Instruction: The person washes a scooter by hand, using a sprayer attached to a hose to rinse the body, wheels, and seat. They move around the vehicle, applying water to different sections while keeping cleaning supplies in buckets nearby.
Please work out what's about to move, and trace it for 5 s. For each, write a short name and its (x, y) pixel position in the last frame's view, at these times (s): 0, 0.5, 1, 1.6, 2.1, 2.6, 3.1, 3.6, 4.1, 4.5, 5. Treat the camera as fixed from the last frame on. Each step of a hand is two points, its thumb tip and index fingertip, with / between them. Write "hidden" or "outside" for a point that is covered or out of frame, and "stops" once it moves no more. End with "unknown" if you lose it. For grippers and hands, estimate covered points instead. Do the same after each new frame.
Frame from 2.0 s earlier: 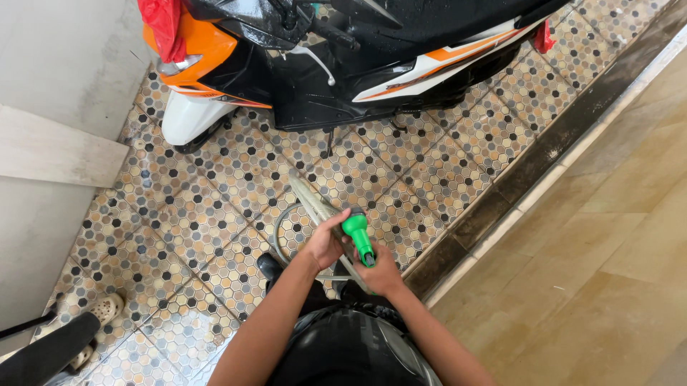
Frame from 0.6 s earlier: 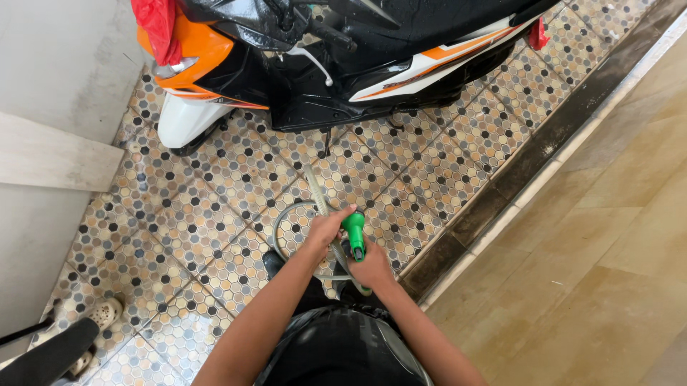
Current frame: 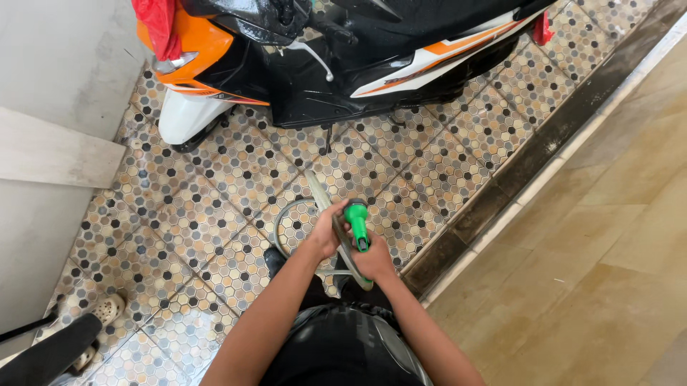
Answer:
green spray nozzle: (359, 225) (356, 231) (359, 227) (356, 234) (362, 227) (361, 188) (291, 134) (273, 39) (250, 117) (179, 106) (133, 110)
translucent water hose: (331, 217) (327, 214) (328, 214) (328, 211) (328, 217) (299, 216) (233, 219) (179, 198) (198, 207) (164, 202) (156, 199)
left hand: (348, 199)/(349, 212) (359, 206)/(346, 220) (354, 201)/(346, 220) (360, 208)/(347, 218) (346, 200)/(347, 208) (306, 195)/(316, 189) (231, 196)/(246, 188) (167, 169)/(191, 159) (199, 185)/(217, 182) (151, 175)/(174, 170) (144, 182)/(165, 174)
right hand: (352, 249)/(352, 245) (347, 253)/(351, 247) (354, 251)/(355, 249) (347, 258)/(350, 250) (357, 247)/(361, 249) (353, 222)/(356, 221) (294, 167)/(286, 160) (259, 92)/(253, 78) (248, 157)/(242, 149) (185, 149)/(177, 144) (155, 140)/(153, 140)

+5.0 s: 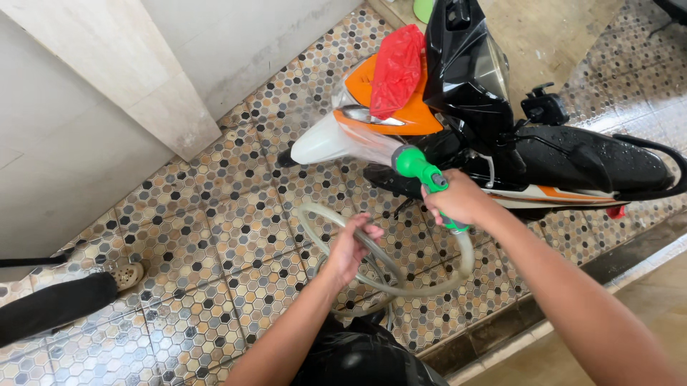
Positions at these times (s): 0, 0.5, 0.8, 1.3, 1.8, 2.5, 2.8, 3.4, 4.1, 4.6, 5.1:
green spray nozzle: (427, 179) (502, 136) (643, 67) (686, 105) outside outside outside outside outside outside (662, 253)
translucent water hose: (357, 234) (368, 219) (378, 204) (422, 208) (539, 216) (556, 211) (541, 187) (540, 218) (574, 241) (608, 256) (608, 261)
left hand: (362, 219)/(370, 216) (370, 206)/(380, 206) (376, 183)/(388, 200) (430, 198)/(439, 213) (553, 212)/(557, 227) (571, 208)/(572, 216) (556, 183)/(556, 192) (556, 217)/(555, 227) (595, 245)/(581, 244) (626, 255)/(610, 252) (620, 261)/(611, 257)
right hand: (432, 207)/(430, 206) (502, 174)/(501, 179) (606, 123)/(614, 111) (654, 150)/(659, 139) outside outside outside outside (673, 241)/(675, 235) (684, 259)/(684, 252) (648, 266)/(654, 265)

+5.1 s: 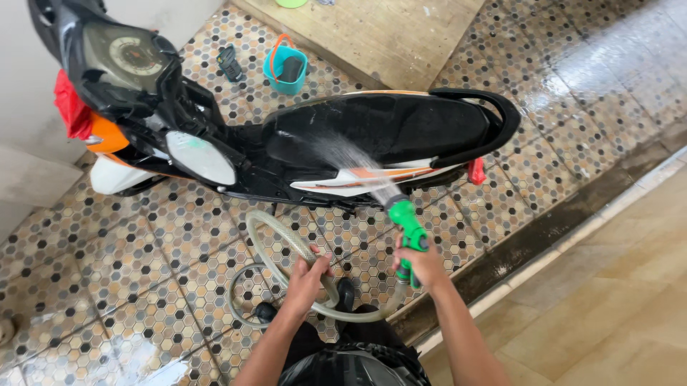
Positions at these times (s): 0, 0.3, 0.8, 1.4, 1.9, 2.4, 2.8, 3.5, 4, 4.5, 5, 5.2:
green spray nozzle: (409, 232) (495, 250) (502, 251) (505, 241) (440, 247) (337, 255) (385, 248) (448, 249) (438, 245) (453, 262) (439, 245) (425, 218)
translucent water hose: (311, 259) (359, 254) (373, 254) (370, 257) (349, 268) (301, 281) (320, 273) (363, 259) (352, 267) (368, 270) (358, 261) (336, 256)
left hand: (327, 256)/(322, 253) (376, 254)/(371, 250) (390, 254)/(384, 249) (394, 259)/(385, 251) (366, 270)/(355, 262) (322, 273)/(312, 267) (340, 271)/(332, 266) (382, 261)/(372, 253) (369, 267)/(358, 259) (386, 272)/(375, 263) (376, 262)/(364, 252) (352, 254)/(341, 244)
right hand: (395, 252)/(398, 249) (468, 263)/(476, 258) (473, 262)/(481, 257) (473, 251)/(479, 246) (423, 268)/(426, 261) (343, 278)/(342, 277) (380, 274)/(377, 270) (432, 267)/(435, 262) (423, 261)/(423, 258) (441, 280)/(439, 278) (428, 266)/(426, 264) (414, 244)/(411, 238)

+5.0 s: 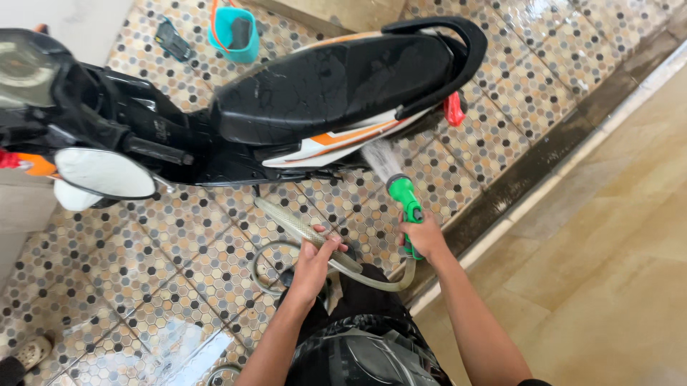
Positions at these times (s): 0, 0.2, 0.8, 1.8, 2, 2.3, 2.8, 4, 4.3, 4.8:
green spray nozzle: (408, 206) (383, 184) (375, 157) (342, 203) (294, 213) (288, 218) (388, 163) (373, 142) (410, 175) (463, 193)
translucent water hose: (319, 242) (293, 243) (239, 254) (252, 244) (245, 241) (240, 235) (327, 202) (350, 229) (277, 261) (271, 275)
left hand: (336, 240)/(325, 231) (308, 238)/(298, 229) (254, 249)/(247, 239) (266, 246)/(266, 229) (258, 242)/(260, 228) (250, 232)/(247, 222) (341, 192)/(334, 185) (368, 219)/(366, 217) (275, 243)/(282, 240) (240, 263)/(254, 275)
right hand: (399, 230)/(396, 229) (376, 213)/(372, 208) (360, 186)/(362, 177) (325, 230)/(325, 220) (285, 244)/(281, 233) (278, 251)/(279, 225) (384, 170)/(372, 166) (372, 189)/(364, 165) (406, 222)/(395, 206) (450, 234)/(441, 217)

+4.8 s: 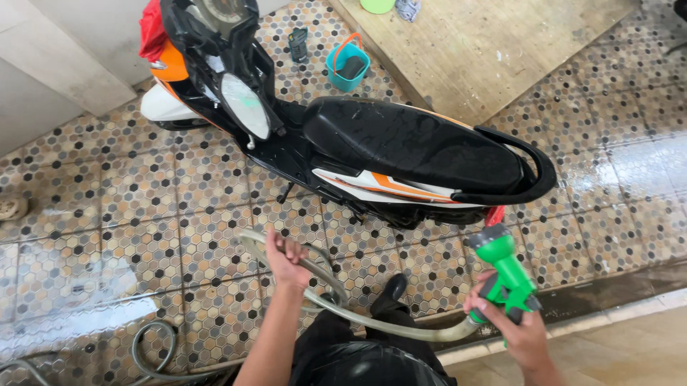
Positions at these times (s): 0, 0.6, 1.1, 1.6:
green spray nozzle: (505, 273) (558, 270) (639, 237) (601, 194)
translucent water hose: (290, 255) (367, 244) (469, 253) (477, 226)
left hand: (270, 230)/(278, 246) (375, 231)/(386, 242) (486, 241)/(485, 247) (481, 208)/(494, 219)
right hand: (476, 301)/(475, 284) (538, 294)/(533, 282) (628, 263)/(620, 251) (604, 219)/(602, 218)

